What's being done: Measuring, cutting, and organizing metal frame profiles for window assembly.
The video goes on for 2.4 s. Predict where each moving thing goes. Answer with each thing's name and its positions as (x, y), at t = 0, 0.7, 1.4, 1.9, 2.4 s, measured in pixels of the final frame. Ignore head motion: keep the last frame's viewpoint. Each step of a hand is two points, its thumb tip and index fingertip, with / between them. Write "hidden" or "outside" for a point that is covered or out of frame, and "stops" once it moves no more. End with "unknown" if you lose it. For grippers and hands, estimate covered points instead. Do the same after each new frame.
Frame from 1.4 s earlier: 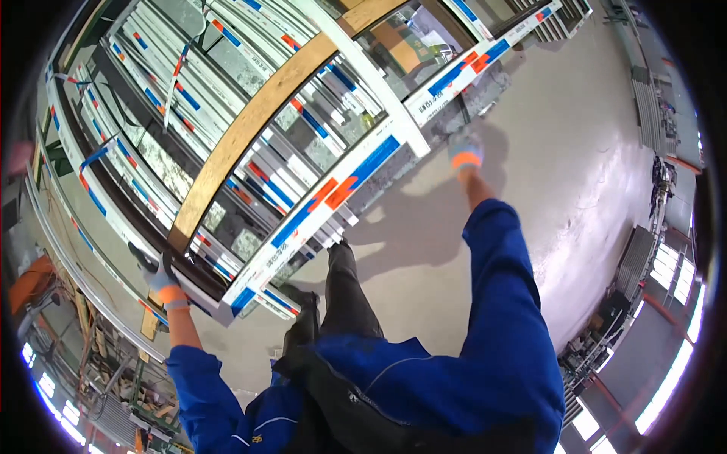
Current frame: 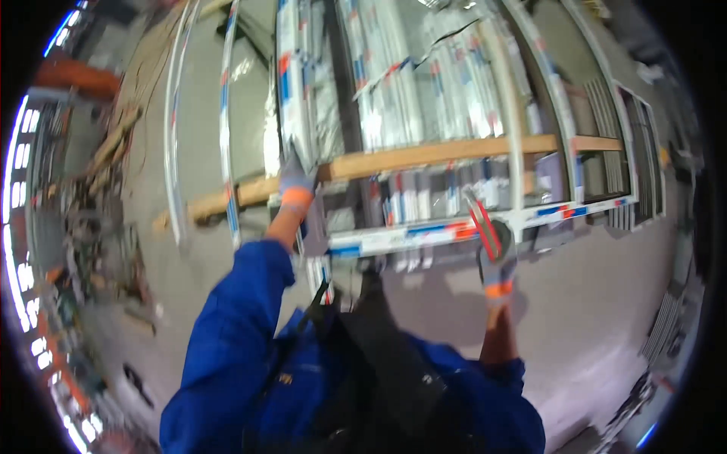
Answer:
red utility knife: (484, 226) (338, 242) (317, 241) (452, 285) (517, 231)
left hand: (310, 170)/(281, 151) (310, 168)/(288, 157) (316, 165)/(296, 160) (313, 166)/(289, 155) (322, 162)/(303, 149)
right hand: (488, 240)/(491, 223) (348, 250)/(355, 240) (322, 242)/(334, 238) (464, 283)/(469, 282) (524, 230)/(521, 222)

